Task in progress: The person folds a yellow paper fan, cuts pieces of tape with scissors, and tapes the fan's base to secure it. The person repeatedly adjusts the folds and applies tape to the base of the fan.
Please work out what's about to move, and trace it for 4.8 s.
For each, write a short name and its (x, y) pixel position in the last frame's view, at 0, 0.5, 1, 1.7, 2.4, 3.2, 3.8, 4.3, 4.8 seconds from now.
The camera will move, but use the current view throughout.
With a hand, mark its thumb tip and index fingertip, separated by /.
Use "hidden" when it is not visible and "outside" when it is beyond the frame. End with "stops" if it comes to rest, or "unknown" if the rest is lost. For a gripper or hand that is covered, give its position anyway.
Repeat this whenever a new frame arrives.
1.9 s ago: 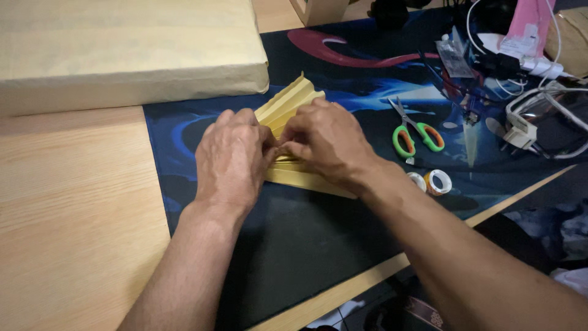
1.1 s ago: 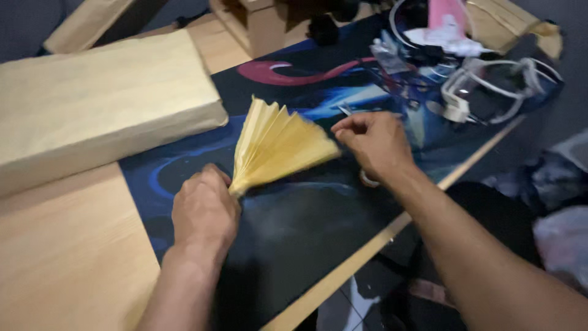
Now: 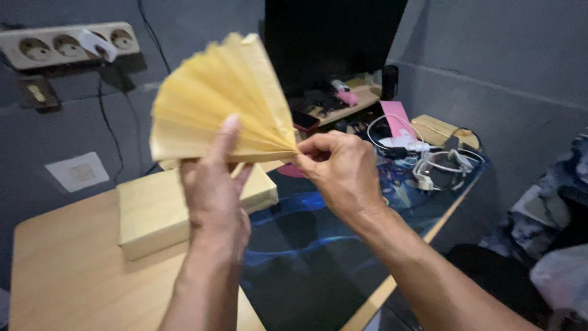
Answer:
yellow pleated paper fan: (225, 106) (212, 157) (174, 193) (149, 177) (189, 144) (190, 148) (198, 140) (197, 142) (190, 149)
box wrapped in yellow paper: (179, 210) (179, 210) (179, 210) (186, 194) (183, 170) stops
left hand: (234, 127)/(223, 122) (126, 124)/(97, 110) (160, 146)/(177, 146) (117, 232)/(100, 222) (184, 165)/(174, 166) (159, 176)/(147, 189) (200, 190)/(197, 169) (195, 183)/(193, 173) (188, 176)/(191, 171)
right hand: (297, 154)/(299, 147) (268, 134)/(268, 128) (203, 154)/(206, 150) (190, 181)/(194, 179) (200, 181)/(208, 181) (202, 179)/(206, 181) (200, 177)/(205, 180) (207, 174)/(206, 175) (210, 170)/(203, 160)

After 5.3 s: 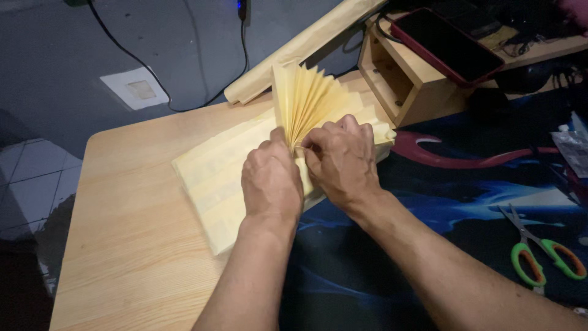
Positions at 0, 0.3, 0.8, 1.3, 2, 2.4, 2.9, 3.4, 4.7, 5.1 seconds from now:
yellow pleated paper fan: (311, 103) (312, 100) (324, 49) outside outside outside hidden (428, 7) (280, 110) (271, 97)
left hand: (288, 156)/(281, 140) (289, 156)/(286, 136) (304, 140)/(282, 101) (311, 140)/(310, 140) (332, 129)/(349, 139) (406, 139)/(416, 118) outside/(509, 131) (536, 200)/(431, 151) (295, 125)/(330, 131) (247, 89)/(312, 103)
right hand: (305, 151)/(307, 148) (313, 154)/(312, 144) (329, 117)/(328, 119) (336, 122)/(334, 92) (430, 207)/(389, 179) (530, 187)/(449, 187) outside/(565, 166) (549, 169)/(534, 151) (324, 203)/(328, 163) (323, 200)/(325, 158)

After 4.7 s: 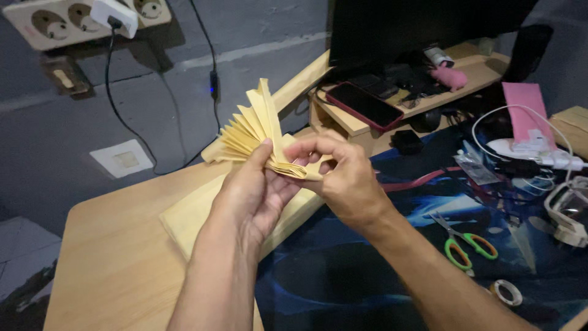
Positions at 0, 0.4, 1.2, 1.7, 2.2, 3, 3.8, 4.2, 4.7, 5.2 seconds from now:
yellow pleated paper fan: (255, 133) (251, 123) (253, 113) (270, 117) (271, 117) (243, 171) (245, 178) (248, 178) (235, 121) (267, 81)
left hand: (264, 144)/(287, 148) (235, 124)/(273, 130) (272, 109)/(280, 131) (289, 149)/(298, 153) (297, 162)/(295, 155) (217, 195)/(203, 194) (233, 211)/(225, 210) (231, 198)/(227, 202) (271, 163)/(280, 155) (293, 141)/(299, 136)
right hand: (286, 179)/(285, 157) (283, 164)/(281, 141) (297, 159)/(289, 144) (325, 161)/(308, 160) (307, 160)/(305, 158) (282, 183)/(285, 174) (281, 181)/(286, 181) (282, 178)/(289, 179) (286, 147)/(289, 149) (313, 145)/(339, 102)

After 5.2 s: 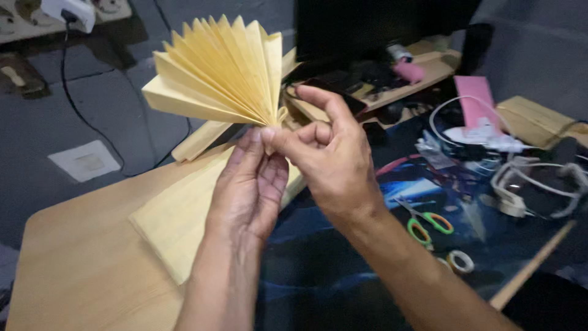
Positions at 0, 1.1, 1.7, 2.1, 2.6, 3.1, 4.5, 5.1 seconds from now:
yellow pleated paper fan: (225, 75) (279, 135) (261, 126) (298, 121) (309, 156) (324, 155) (333, 74) (355, 89)
left hand: (255, 132)/(260, 128) (311, 242)/(322, 224) (316, 196)/(326, 195) (327, 176)/(332, 173) (332, 167)/(335, 178) (359, 157)/(364, 165) (362, 94)/(366, 97) (387, 115)/(389, 117)
right hand: (269, 134)/(293, 95) (339, 265)/(345, 255) (340, 210)/(337, 207) (343, 171)/(344, 178) (351, 178)/(359, 176) (368, 166)/(372, 166) (392, 93)/(390, 85) (419, 133)/(419, 126)

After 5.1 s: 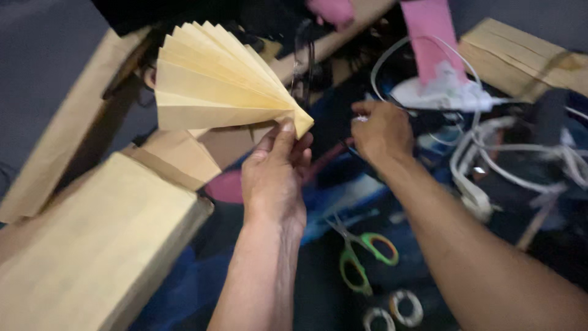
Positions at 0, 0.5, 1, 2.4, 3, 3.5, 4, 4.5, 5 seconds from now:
yellow pleated paper fan: (222, 81) (210, 163) (199, 241) outside outside outside outside outside outside
left hand: (289, 122)/(298, 118) (280, 200)/(287, 191) (263, 270)/(278, 262) outside outside outside outside/(144, 330) outside outside
right hand: (357, 120)/(357, 106) (364, 192)/(354, 179) (388, 243)/(394, 240) outside outside outside outside outside outside

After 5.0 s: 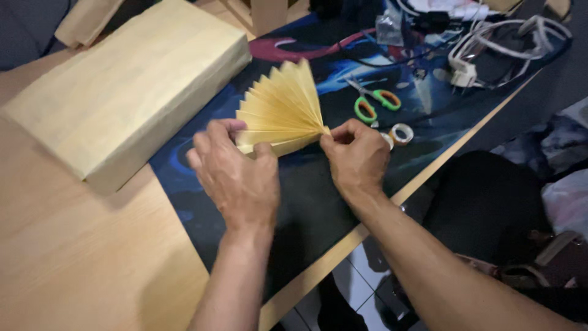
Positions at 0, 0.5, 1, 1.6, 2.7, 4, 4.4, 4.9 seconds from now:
yellow pleated paper fan: (283, 112) outside (292, 67) (320, 59) outside outside outside outside
small orange tape roll: (387, 141) hidden hidden hidden outside outside outside outside
left hand: (259, 147)/(237, 128) (309, 70)/(313, 68) (316, 134)/(304, 144) (328, 118)/(332, 125) outside outside outside outside
right hand: (325, 135)/(332, 137) (325, 66)/(329, 75) (338, 106)/(345, 110) (355, 113)/(349, 123) outside outside outside outside

